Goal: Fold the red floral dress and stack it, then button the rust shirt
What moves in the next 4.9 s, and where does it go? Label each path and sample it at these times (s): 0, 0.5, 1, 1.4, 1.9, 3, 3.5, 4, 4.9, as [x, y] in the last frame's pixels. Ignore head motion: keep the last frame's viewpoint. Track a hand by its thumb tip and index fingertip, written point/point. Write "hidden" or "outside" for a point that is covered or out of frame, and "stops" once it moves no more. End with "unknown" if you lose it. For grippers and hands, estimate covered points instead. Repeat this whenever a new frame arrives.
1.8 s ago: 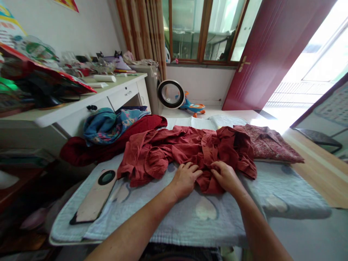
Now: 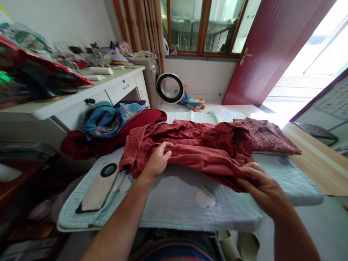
rust button-up shirt: [190, 149] [190, 149] [189, 149] [189, 153] [191, 152] [189, 154] [189, 153] [188, 155] [189, 157]
left hand: [172, 152]/[174, 148] [167, 159]/[173, 153] [173, 159]/[177, 158] [193, 204]/[202, 207] [137, 158]/[133, 144] [135, 167]/[139, 163] [158, 162]/[146, 148] [130, 141]/[134, 134] [178, 197]/[177, 193]
right hand: [238, 180]/[234, 174] [216, 188]/[204, 170] [225, 159]/[222, 161] [201, 170]/[193, 163] [191, 178]/[191, 180] [198, 164]/[193, 157] [191, 172]/[191, 169] [191, 192]/[179, 183] [189, 186]/[190, 169]

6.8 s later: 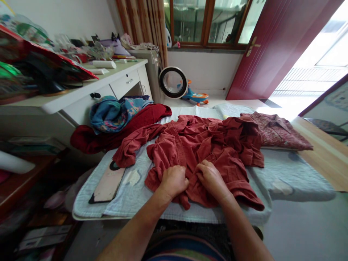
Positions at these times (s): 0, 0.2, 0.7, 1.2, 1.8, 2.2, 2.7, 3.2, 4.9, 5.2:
left hand: [184, 177]/[184, 177] [184, 172]/[184, 174] [190, 167]/[188, 168] [189, 159]/[188, 160] [194, 174]/[194, 158] [191, 167]/[190, 153] [189, 163]/[190, 159] [189, 158]/[189, 160] [192, 164]/[190, 164] [191, 163]/[189, 163]
right hand: [199, 172]/[197, 174] [199, 170]/[197, 173] [191, 169]/[191, 170] [191, 164]/[193, 166] [194, 156]/[194, 159] [197, 154]/[197, 156] [192, 160]/[191, 161] [192, 160]/[192, 161] [194, 162]/[192, 156] [192, 163]/[190, 162]

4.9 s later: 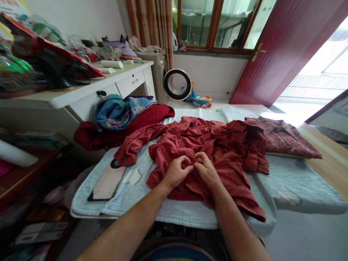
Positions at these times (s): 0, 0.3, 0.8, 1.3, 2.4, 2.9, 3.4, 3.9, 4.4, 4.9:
left hand: [194, 167]/[191, 166] [193, 166]/[191, 165] [193, 165]/[192, 165] [193, 166]/[192, 166] [193, 166]/[191, 168] [189, 163]/[186, 166] [192, 165]/[189, 167] [190, 165]/[191, 167] [187, 180]/[186, 180] [187, 182]/[185, 182]
right hand: [196, 164]/[194, 159] [193, 166]/[192, 165] [196, 163]/[193, 164] [195, 162]/[194, 162] [194, 163]/[194, 158] [191, 168]/[191, 159] [194, 167]/[194, 160] [194, 164]/[194, 160] [213, 158]/[206, 155] [209, 150]/[203, 153]

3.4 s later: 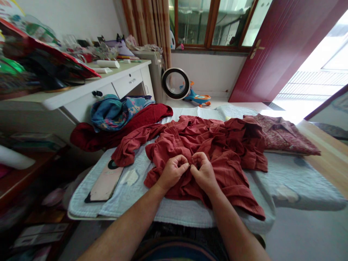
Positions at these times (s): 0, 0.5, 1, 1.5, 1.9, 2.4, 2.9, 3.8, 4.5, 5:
left hand: [190, 164]/[186, 166] [188, 164]/[188, 167] [185, 180]/[184, 180] [185, 182]/[183, 181] [184, 185]/[183, 185] [185, 156]/[188, 158] [189, 159]/[183, 161] [191, 157]/[194, 155] [192, 149]/[192, 157] [193, 152]/[193, 151]
right hand: [191, 166]/[192, 159] [191, 164]/[192, 159] [211, 156]/[204, 154] [206, 149]/[200, 152] [195, 156]/[190, 156] [195, 158]/[192, 158] [193, 160]/[189, 160] [194, 157]/[193, 156] [195, 155]/[195, 154] [195, 152]/[195, 151]

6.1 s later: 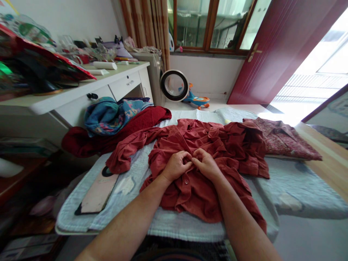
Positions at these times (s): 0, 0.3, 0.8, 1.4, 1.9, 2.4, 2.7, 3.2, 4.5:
left hand: [192, 163]/[193, 161] [192, 162]/[194, 162] [193, 164]/[193, 163] [193, 162]/[194, 161] [192, 158]/[190, 162] [189, 158]/[186, 161] [191, 157]/[187, 160] [200, 181]/[199, 156] [188, 189]/[188, 192]
right hand: [192, 159]/[193, 158] [195, 159]/[194, 155] [195, 160]/[194, 155] [195, 157]/[195, 151] [195, 157]/[193, 152] [194, 159]/[191, 153] [196, 157]/[191, 149] [202, 153]/[198, 145] [210, 170]/[206, 174]

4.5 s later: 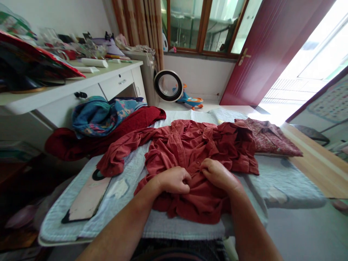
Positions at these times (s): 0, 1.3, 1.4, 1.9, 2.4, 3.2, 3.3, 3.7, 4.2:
left hand: [184, 189]/[184, 191] [189, 198]/[187, 198] [192, 197]/[187, 196] [186, 161]/[182, 163] [185, 160]/[184, 161] [188, 158]/[187, 160] [188, 158]/[187, 160] [185, 157]/[189, 159] [189, 159]/[189, 158]
right hand: [205, 169]/[201, 173] [197, 144]/[197, 136] [194, 146]/[191, 145] [191, 163]/[188, 163] [191, 163]/[190, 164] [192, 158]/[191, 159] [191, 160]/[191, 160] [191, 159]/[191, 158] [190, 157]/[191, 157]

